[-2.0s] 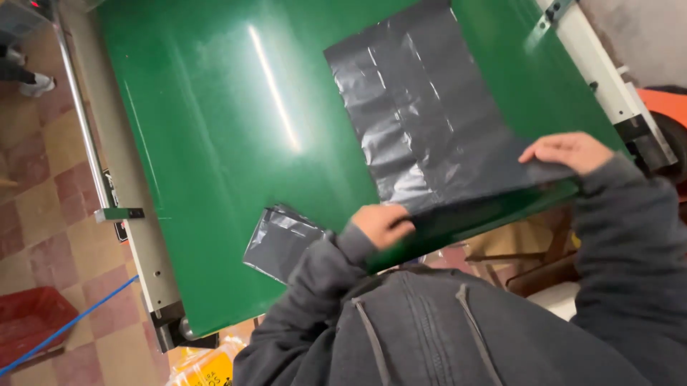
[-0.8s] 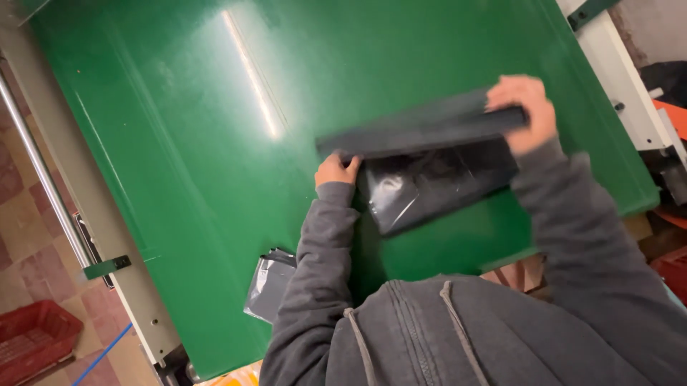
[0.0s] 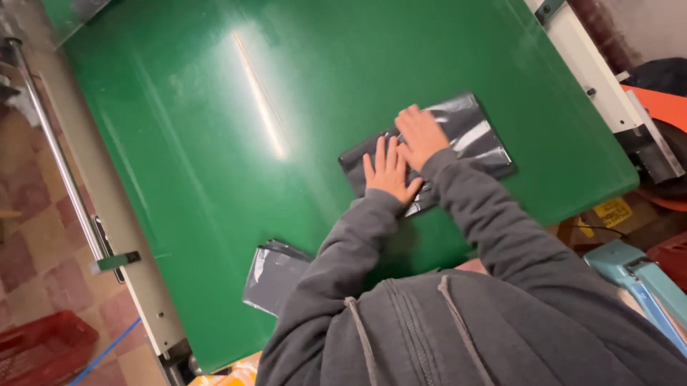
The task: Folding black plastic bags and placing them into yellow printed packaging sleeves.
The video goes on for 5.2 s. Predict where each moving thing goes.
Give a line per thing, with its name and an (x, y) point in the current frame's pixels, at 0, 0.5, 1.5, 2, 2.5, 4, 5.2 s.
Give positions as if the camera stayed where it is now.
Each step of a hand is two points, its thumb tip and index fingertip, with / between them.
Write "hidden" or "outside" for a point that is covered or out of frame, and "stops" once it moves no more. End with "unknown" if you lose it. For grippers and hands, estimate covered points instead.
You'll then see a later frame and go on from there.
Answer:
black plastic bag bundle: (427, 153) (432, 209) (411, 201) (412, 191) (414, 182) (401, 238) (407, 222)
yellow printed packaging sleeve: (220, 385) (220, 385) (220, 385) (227, 380) (217, 379) (346, 162) (376, 163)
left hand: (420, 183)/(400, 146) (413, 229)/(412, 234) (277, 381)/(280, 369) (247, 382)/(242, 385) (205, 384)/(208, 380) (393, 214)/(386, 205) (360, 241)/(359, 230)
right hand: (401, 145)/(401, 119) (441, 260)/(427, 245) (427, 196)/(422, 183) unknown

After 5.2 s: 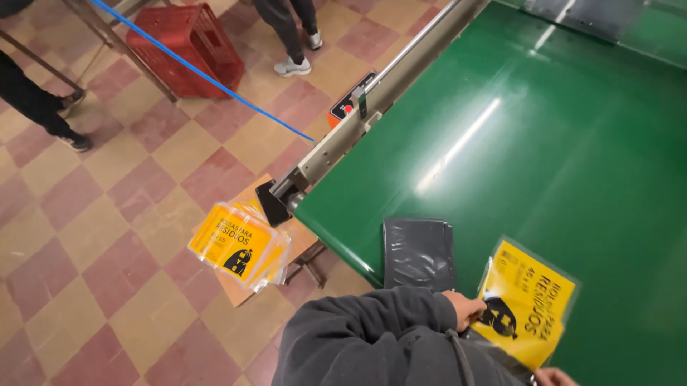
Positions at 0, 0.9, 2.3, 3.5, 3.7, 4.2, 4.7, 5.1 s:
black plastic bag bundle: (419, 255) (423, 266) (463, 294) (432, 297) (424, 291) (420, 281) (419, 312) hidden
yellow printed packaging sleeve: (524, 305) (545, 313) (554, 314) stops
yellow printed packaging sleeve: (231, 243) (231, 243) (257, 235) (439, 215) (446, 219) (440, 222) (439, 282) (520, 276)
left hand: (469, 320)/(479, 315) (422, 239)/(423, 220) (271, 228)/(274, 230) (457, 263)/(463, 246) (461, 259)/(462, 254) (399, 239)/(398, 234) (392, 279)/(391, 273) (486, 252)/(487, 245)
right hand: (539, 353)/(537, 356) (589, 347)/(589, 358) (476, 296)/(487, 289) (449, 303)/(464, 297) (437, 288)/(448, 278) (462, 267)/(460, 269) (457, 338)/(453, 342) (620, 306)/(606, 315)

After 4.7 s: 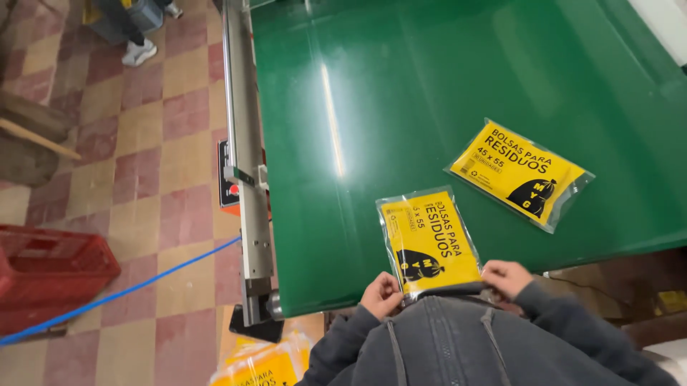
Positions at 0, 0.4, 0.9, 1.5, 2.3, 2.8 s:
yellow printed packaging sleeve: (427, 242) (534, 175) (557, 161) (553, 155) outside outside
left hand: (399, 292)/(394, 289) (440, 210)/(435, 204) (529, 179)/(527, 164) (539, 189)/(520, 156) (666, 293)/(683, 278) (665, 379)/(659, 385)
right hand: (483, 273)/(484, 279) (556, 150)/(555, 166) (565, 176)/(567, 177) (555, 174)/(556, 173) outside outside

